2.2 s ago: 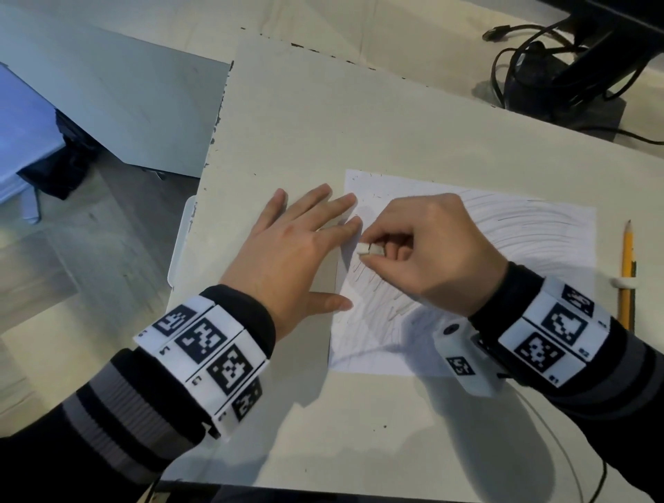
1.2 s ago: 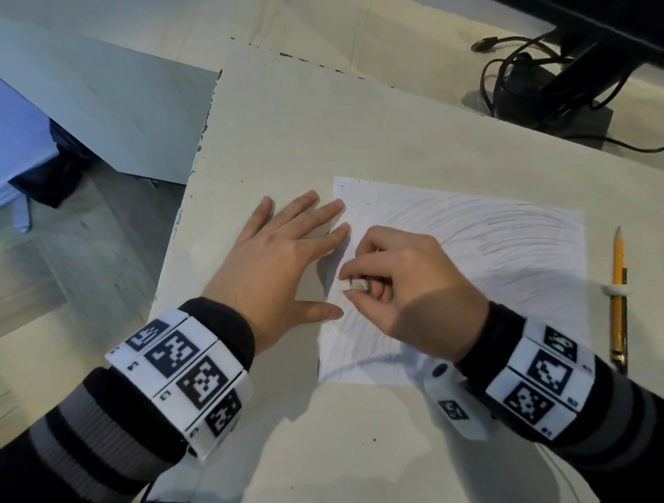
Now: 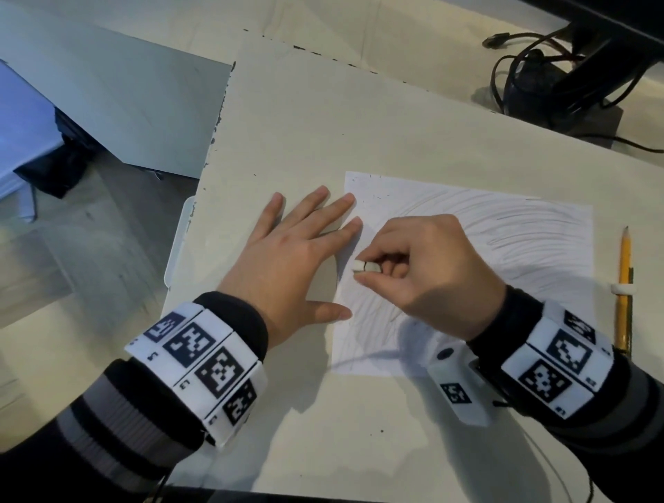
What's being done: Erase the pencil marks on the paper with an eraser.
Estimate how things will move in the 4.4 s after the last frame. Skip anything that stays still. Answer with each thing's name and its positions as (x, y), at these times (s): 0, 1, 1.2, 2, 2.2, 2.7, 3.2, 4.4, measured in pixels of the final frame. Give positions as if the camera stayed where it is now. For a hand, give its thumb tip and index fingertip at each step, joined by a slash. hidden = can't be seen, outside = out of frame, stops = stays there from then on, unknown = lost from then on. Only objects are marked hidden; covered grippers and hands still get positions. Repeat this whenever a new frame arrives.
small white eraser: (366, 267) (377, 248) (380, 248) (372, 271) (377, 249) (371, 268) (372, 271) (371, 250)
white paper sheet with pencil marks: (466, 282) (466, 282) (466, 282) (466, 282) (466, 282) (466, 282) (471, 261) (471, 268)
left hand: (353, 313)/(360, 217) (355, 307)/(365, 211) (356, 306)/(365, 210) (357, 306)/(364, 211) (356, 305)/(363, 210) (357, 306)/(361, 212) (354, 307)/(351, 239) (354, 338)/(354, 209)
right hand: (357, 275)/(361, 272) (369, 256)/(377, 251) (369, 254)/(378, 252) (365, 274)/(373, 270) (369, 253)/(377, 251) (360, 274)/(370, 271) (366, 280)/(368, 273) (362, 257)/(361, 249)

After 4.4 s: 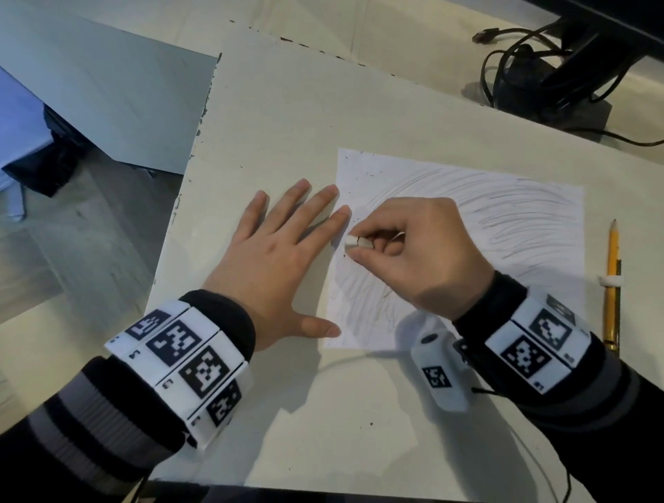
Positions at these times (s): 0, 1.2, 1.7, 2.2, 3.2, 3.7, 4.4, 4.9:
small white eraser: (359, 242) (344, 288) (344, 271) (343, 263) (343, 296) (351, 284) (359, 274) (353, 289)
right hand: (350, 249)/(349, 241) (335, 290)/(333, 285) (335, 279)/(336, 273) (334, 273)/(334, 266) (334, 303)/(336, 295) (342, 294)/(344, 286) (351, 280)/(355, 277) (346, 293)/(352, 290)

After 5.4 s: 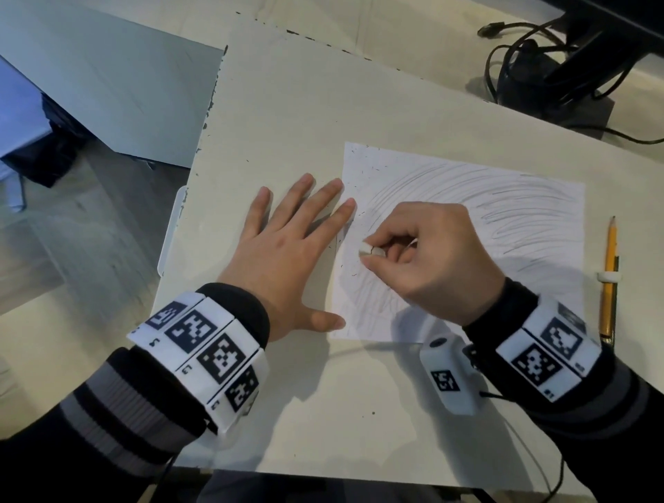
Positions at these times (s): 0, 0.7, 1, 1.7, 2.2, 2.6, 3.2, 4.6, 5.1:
small white eraser: (371, 250) (372, 256) (375, 248) (375, 235) (378, 273) (375, 266) (375, 269) (359, 284) (368, 304)
white paper sheet with pencil marks: (461, 249) (461, 249) (461, 249) (464, 247) (468, 241) (468, 240) stops
left hand: (348, 320)/(351, 192) (348, 320)/(351, 192) (349, 318)/(351, 192) (351, 316)/(352, 188) (351, 309)/(355, 218) (348, 321)/(353, 214) stops
right hand: (369, 253)/(374, 254) (367, 259)/(375, 259) (371, 250)/(378, 252) (368, 239)/(374, 238) (371, 276)/(375, 270) (369, 275)/(367, 270) (371, 276)/(368, 270) (355, 294)/(350, 287) (363, 308)/(357, 301)

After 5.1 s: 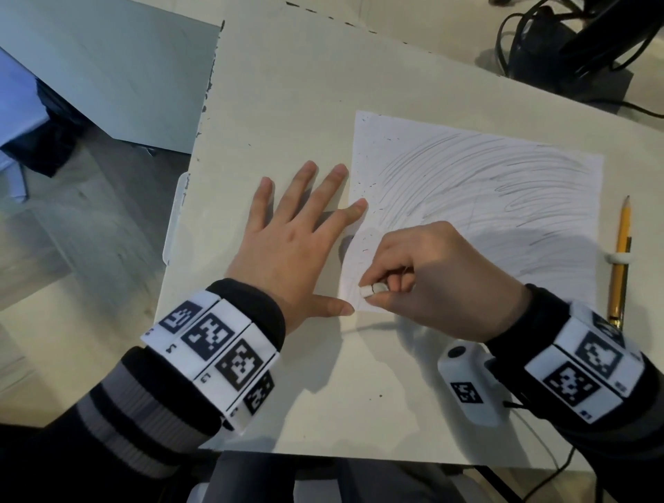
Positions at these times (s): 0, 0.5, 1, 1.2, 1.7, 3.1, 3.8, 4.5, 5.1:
small white eraser: (373, 289) (384, 230) (377, 243) (374, 236) (366, 257) (353, 275) (352, 298) (360, 274) (363, 275)
white paper sheet with pencil marks: (473, 219) (474, 204) (477, 204) (476, 205) stops
left hand: (355, 305)/(360, 195) (365, 266)/(351, 197) (358, 260)/(344, 198) (352, 255)/(345, 200) (349, 243)/(347, 195) stops
right hand: (368, 294)/(363, 287) (381, 232)/(379, 222) (378, 241)/(368, 236) (376, 237)/(366, 232) (364, 262)/(361, 263) (353, 274)/(345, 271) (356, 295)/(344, 293) (359, 279)/(349, 273) (363, 278)/(354, 273)

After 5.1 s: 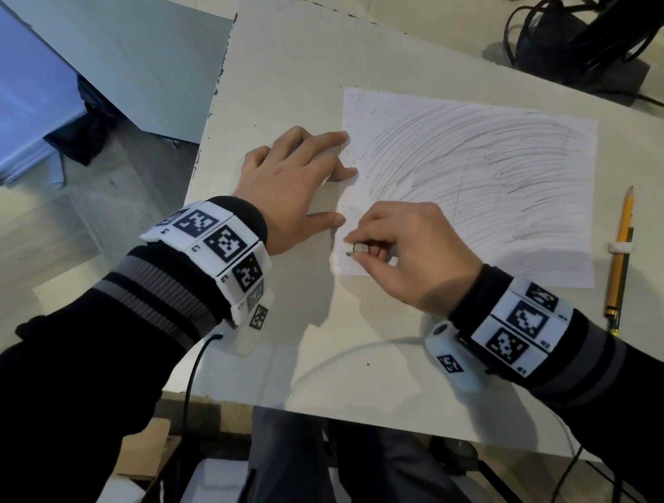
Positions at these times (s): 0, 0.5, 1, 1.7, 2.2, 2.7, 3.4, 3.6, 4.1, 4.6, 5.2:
small white eraser: (356, 248) (365, 245) (355, 274) (356, 300) (369, 278) (372, 271) (377, 281) (376, 263) (384, 284) (381, 248) (383, 270)
white paper sheet with pencil marks: (467, 189) (467, 189) (472, 211) stops
left hand: (343, 217)/(346, 174) (348, 227)/(346, 173) (347, 236)/(352, 183) (348, 238)/(353, 183) (359, 232)/(354, 181) (360, 232)/(353, 180) (359, 236)/(353, 182) (359, 238)/(353, 185) (358, 235)/(355, 181) (358, 234)/(359, 177) (360, 234)/(360, 175)
right hand: (355, 251)/(347, 246) (363, 250)/(353, 248) (356, 276)/(346, 276) (355, 303)/(345, 298) (365, 278)/(363, 272) (370, 272)/(366, 267) (374, 283)/(369, 277) (373, 268)/(368, 263) (380, 289)/(373, 278) (375, 255)/(370, 245) (376, 276)/(372, 267)

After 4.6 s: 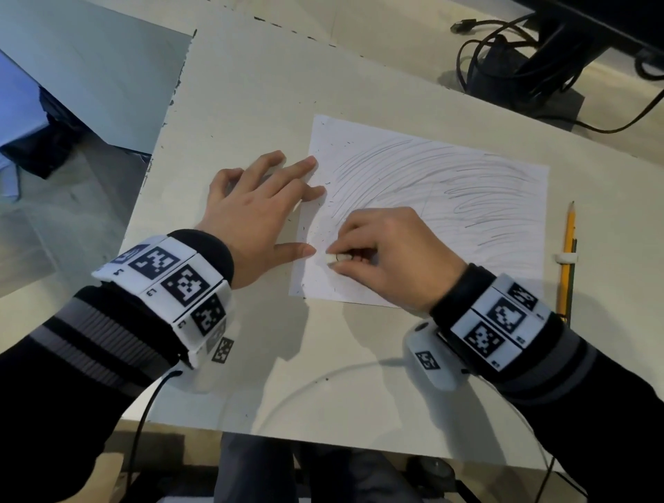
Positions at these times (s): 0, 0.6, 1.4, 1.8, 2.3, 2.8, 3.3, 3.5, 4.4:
small white eraser: (338, 258) (340, 281) (336, 238) (336, 261) (336, 249) (334, 253) (342, 223) (338, 237) (341, 214)
left hand: (316, 245)/(317, 188) (318, 245)/(318, 187) (316, 246)/(321, 185) (316, 245)/(321, 185) (315, 245)/(321, 186) (317, 245)/(322, 185) (317, 246)/(322, 185) (317, 245)/(323, 184) (317, 242)/(318, 161)
right hand: (332, 265)/(327, 256) (334, 286)/(330, 277) (330, 246)/(327, 238) (330, 265)/(327, 257) (327, 253)/(327, 248) (327, 257)/(324, 249) (337, 230)/(335, 223) (332, 239)/(333, 236) (332, 221)/(332, 217)

